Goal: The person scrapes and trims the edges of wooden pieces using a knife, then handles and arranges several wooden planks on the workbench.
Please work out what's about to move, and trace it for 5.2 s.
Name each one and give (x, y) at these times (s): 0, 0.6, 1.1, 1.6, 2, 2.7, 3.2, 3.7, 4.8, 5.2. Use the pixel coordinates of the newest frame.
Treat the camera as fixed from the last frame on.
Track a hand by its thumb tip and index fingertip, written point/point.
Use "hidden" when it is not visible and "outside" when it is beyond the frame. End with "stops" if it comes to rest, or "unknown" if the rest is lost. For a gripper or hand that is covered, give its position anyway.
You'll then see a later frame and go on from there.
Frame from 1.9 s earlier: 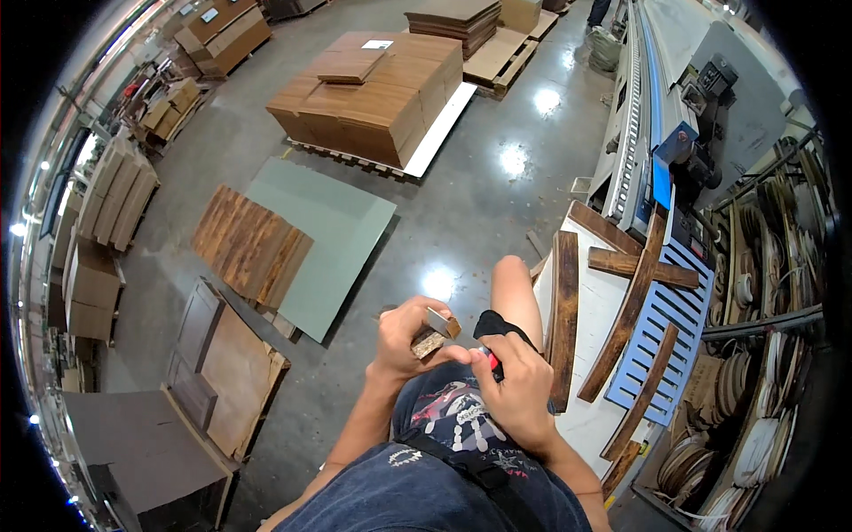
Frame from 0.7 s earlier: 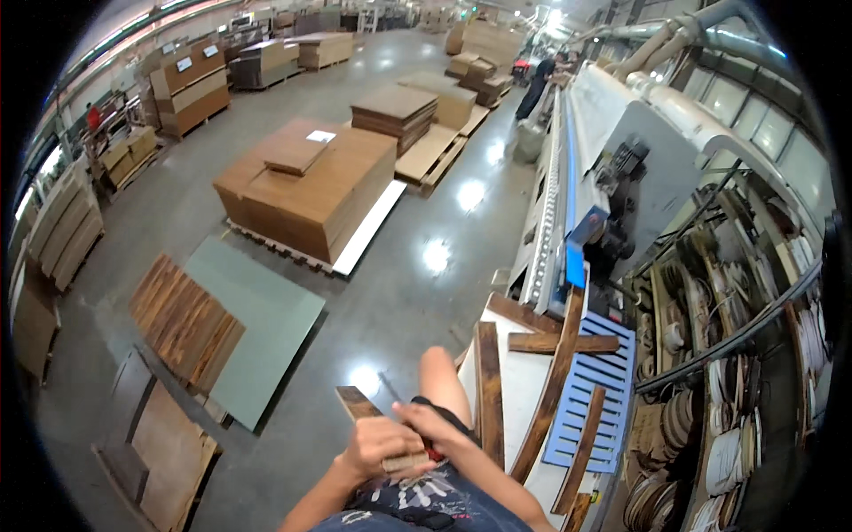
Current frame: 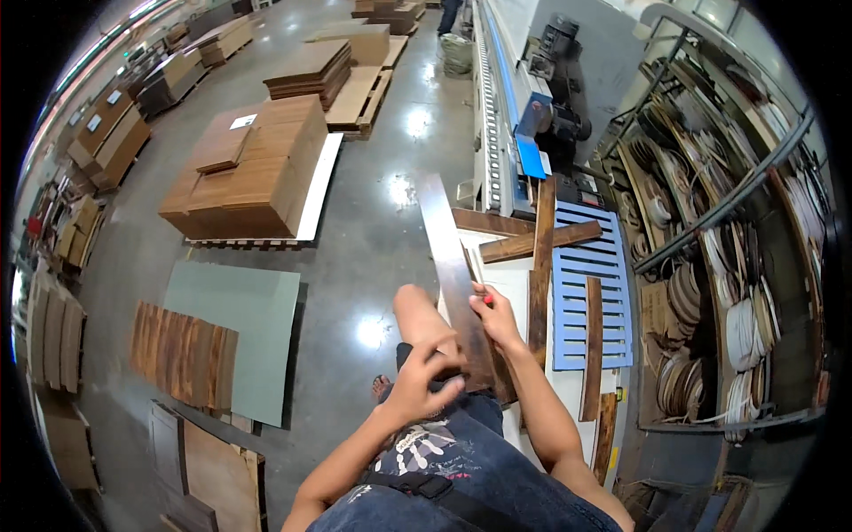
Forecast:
red and black handled knife: (482, 293) (536, 352) (566, 421) (567, 428) stops
dark wood-grain plank: (453, 273) (469, 325) (463, 316) (460, 317) hidden hidden hidden hidden hidden hidden
stack of dark wood-grain planks: (490, 339) (490, 339) (490, 339) (490, 339) (477, 305) (473, 321) (459, 312) (475, 323) (502, 329) (494, 341)
dark wood-grain plank: (537, 332) (537, 332) (537, 332) (566, 336) (499, 281) (463, 308) hidden hidden hidden hidden
dark wood-grain plank: (545, 226) (545, 226) (545, 226) (545, 226) (545, 226) (547, 290) (457, 293) hidden hidden hidden
left hand: (460, 380)/(456, 356) (472, 332)/(452, 306) (464, 332)/(444, 303) (465, 337)/(442, 314) (456, 322)/(452, 315) (481, 326)/(460, 310) (485, 316)/(473, 308) (462, 251)/(452, 244) (459, 285)/(485, 256) (470, 266)/(486, 249)
right hand: (467, 298)/(466, 285) (512, 363)/(503, 359) (549, 428)/(566, 421) (509, 398)/(540, 383) (468, 337)/(494, 318) (548, 319)/(567, 307) (497, 357)/(522, 336) (513, 402)/(504, 401) (496, 417)/(531, 424) (490, 434)/(522, 438)

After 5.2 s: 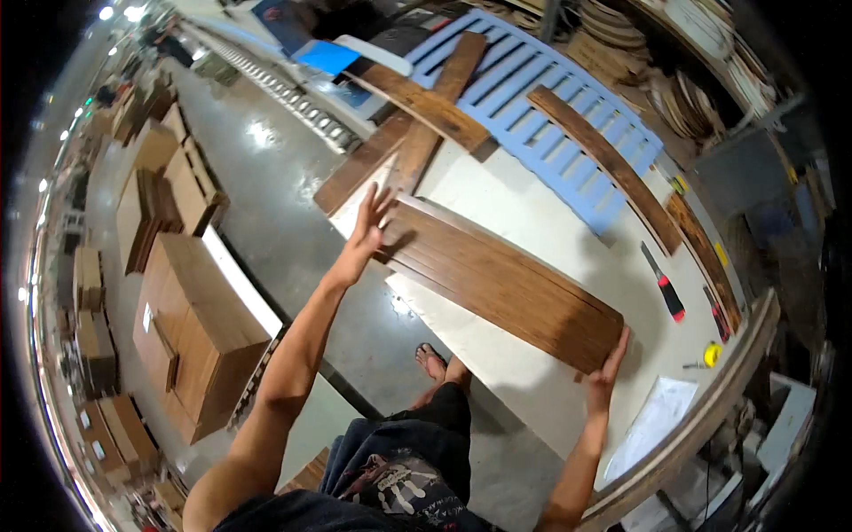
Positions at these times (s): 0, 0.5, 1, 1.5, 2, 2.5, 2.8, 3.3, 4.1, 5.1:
stack of dark wood-grain planks: (499, 283) (498, 311) (492, 294) (504, 272) (470, 251) (311, 340) (239, 397) (207, 439) (185, 465) (242, 489)
left hand: (383, 236)/(382, 189) (354, 257)/(367, 233) (357, 236)/(391, 222) (313, 394)/(327, 371) (337, 425)/(349, 406) (277, 400)/(284, 368) (240, 415)/(246, 388) (206, 454)/(207, 435) (183, 478)/(182, 464) (249, 515)/(248, 504)
right hand: (591, 369)/(621, 325) (612, 358)/(621, 335) (616, 336)/(645, 310) (526, 313)/(542, 233) (497, 317)/(503, 242) (342, 382)/(334, 316) (245, 421)/(243, 375) (200, 445)/(206, 419) (162, 436)/(179, 422) (184, 447)/(202, 426)

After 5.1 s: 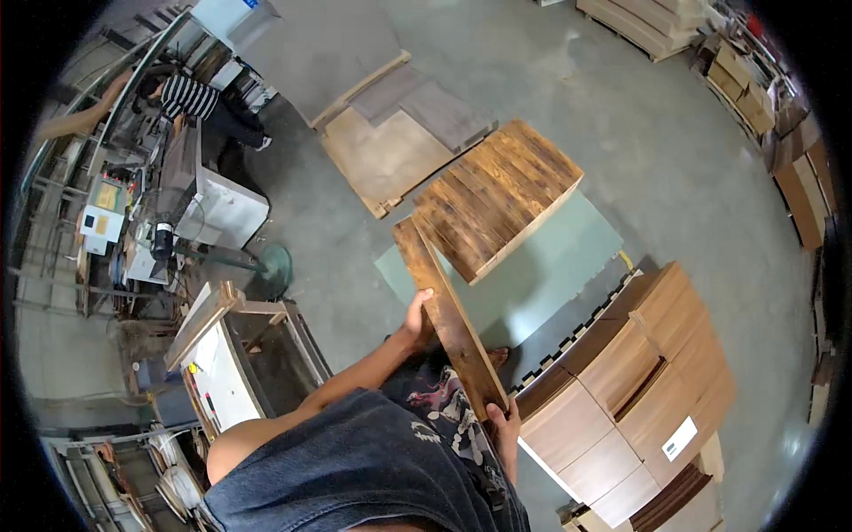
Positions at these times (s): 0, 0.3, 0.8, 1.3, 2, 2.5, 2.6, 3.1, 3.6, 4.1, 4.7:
stack of dark wood-grain planks: (450, 319) (426, 312) (417, 300) (438, 273) (447, 265) (436, 270) (436, 270) (441, 251) hidden hidden hidden
left hand: (430, 290)/(450, 292) (404, 281)/(421, 281) (391, 267)/(410, 273) (423, 251)/(427, 258) (423, 230)/(434, 238) (402, 211)/(408, 219) (401, 212)/(406, 220) (388, 201)/(393, 210) (381, 341)/(384, 335) (324, 294)/(331, 296) (283, 363)/(289, 362)
right hand: (491, 405)/(506, 396) (467, 379)/(489, 376) (446, 343)/(471, 349) (468, 305)/(480, 308) (487, 298)/(487, 299) (499, 299)/(493, 298) (500, 300)/(494, 298) (487, 330)/(485, 338) (319, 406)/(312, 405) (288, 388)/(294, 390) (243, 418)/(248, 417)

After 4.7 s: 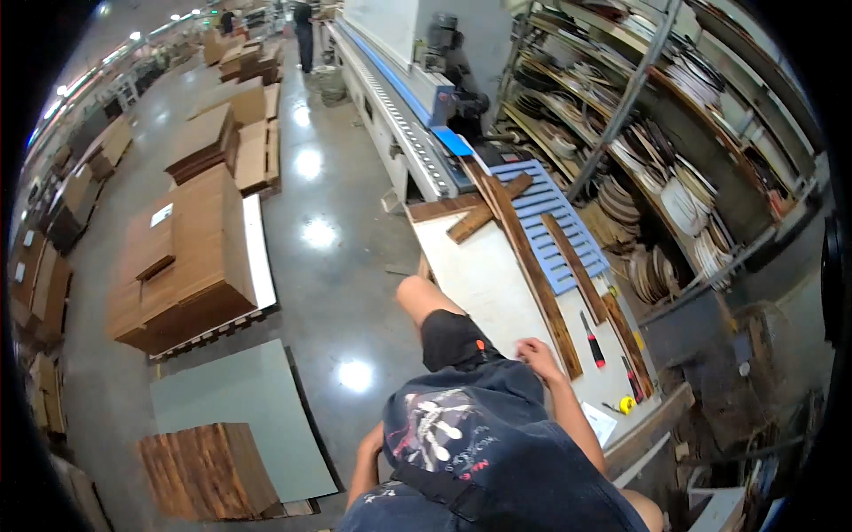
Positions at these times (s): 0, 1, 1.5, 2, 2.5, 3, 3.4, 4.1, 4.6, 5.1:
dark wood-grain plank: (551, 309) (510, 297) (401, 331) (404, 339) (380, 390) (320, 376) (278, 419) (270, 460) (268, 464) (270, 471)
left hand: (402, 422)/(408, 421) (477, 316)/(460, 304) (324, 321)/(339, 317) (306, 346)/(326, 338) (320, 414)/(333, 405) (289, 395)/(290, 392) (282, 412)/(280, 416) (261, 445)/(275, 455) (261, 451)/(279, 467) (264, 457)/(281, 472)
right hand: (517, 345)/(515, 346) (530, 339)/(539, 317) (509, 322)/(504, 312) (503, 322)/(503, 312) (452, 332)/(454, 330) (376, 306)/(385, 309) (299, 338)/(312, 342) (336, 314)/(350, 311) (335, 310)/(350, 307) (341, 317)/(356, 315)

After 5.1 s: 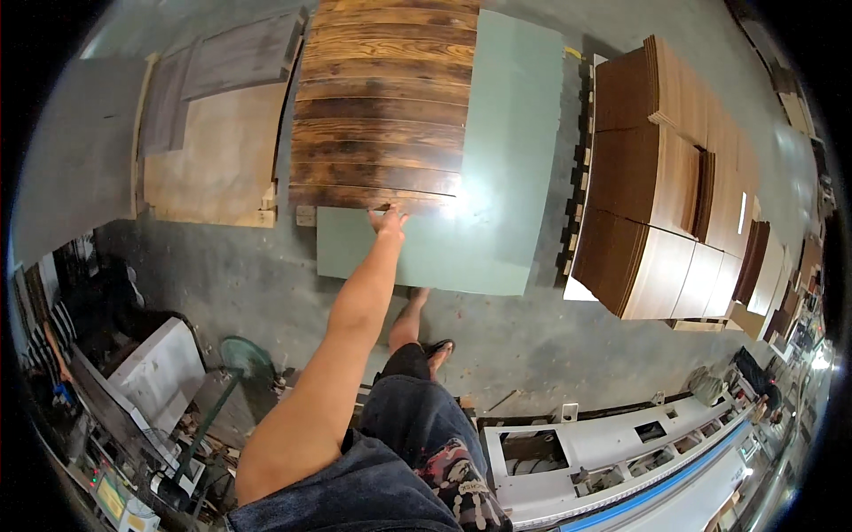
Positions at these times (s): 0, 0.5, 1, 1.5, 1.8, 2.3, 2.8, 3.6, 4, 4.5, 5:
dark wood-grain plank: outside outside outside outside outside outside (418, 528) (426, 511) (415, 485) (409, 477) (409, 477)
dark wood-grain plank: hidden hidden hidden hidden outside outside outside outside outside (502, 529) (459, 529)
left hand: (393, 207)/(367, 213) (390, 203)/(388, 201) (385, 338)/(371, 338) (347, 366)/(341, 377) (342, 372)/(338, 385) (379, 411)/(375, 425) (417, 459)/(404, 461) (407, 501)/(410, 489) (404, 498)/(410, 488) (395, 494)/(401, 481) (400, 500)/(408, 489)
right hand: (478, 468)/(473, 472) (468, 458)/(463, 459) (445, 455)/(442, 452) (430, 454)/(432, 448) (416, 463)/(420, 456) (390, 510)/(393, 507) (403, 517)/(411, 522) (431, 512)/(439, 526) (411, 494)/(426, 503) (490, 511)/(496, 520) (429, 515)/(442, 522)

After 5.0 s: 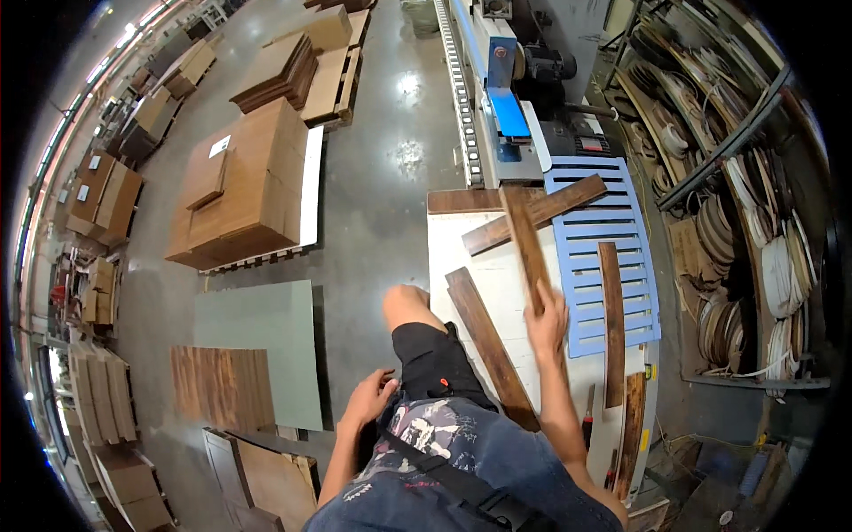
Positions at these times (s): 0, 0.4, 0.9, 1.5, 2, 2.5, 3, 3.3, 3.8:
dark wood-grain plank: (527, 250) (492, 344) (483, 340) (483, 340) (483, 340) hidden hidden hidden hidden
dark wood-grain plank: hidden (528, 180) (528, 180) (532, 198) (494, 343) (488, 347) (488, 347) (488, 347) hidden
dark wood-grain plank: (535, 214) (535, 214) (535, 214) (535, 214) (535, 214) (535, 214) (578, 267) (554, 339) (485, 346)
left hand: (395, 382)/(389, 371) (392, 387)/(390, 374) (381, 387)/(378, 378) (392, 384)/(385, 373) (402, 388)/(399, 376) (391, 389)/(386, 376) (395, 384)/(394, 371) (452, 340)/(459, 332) (492, 330)/(497, 339)
right hand: (530, 309)/(541, 281) (497, 391)/(506, 367) (542, 239)/(561, 250) (518, 250)/(549, 227) (511, 422)/(535, 399) (524, 233)/(520, 245) (582, 282)/(575, 278) (576, 360)/(572, 362) (505, 349)/(515, 334)

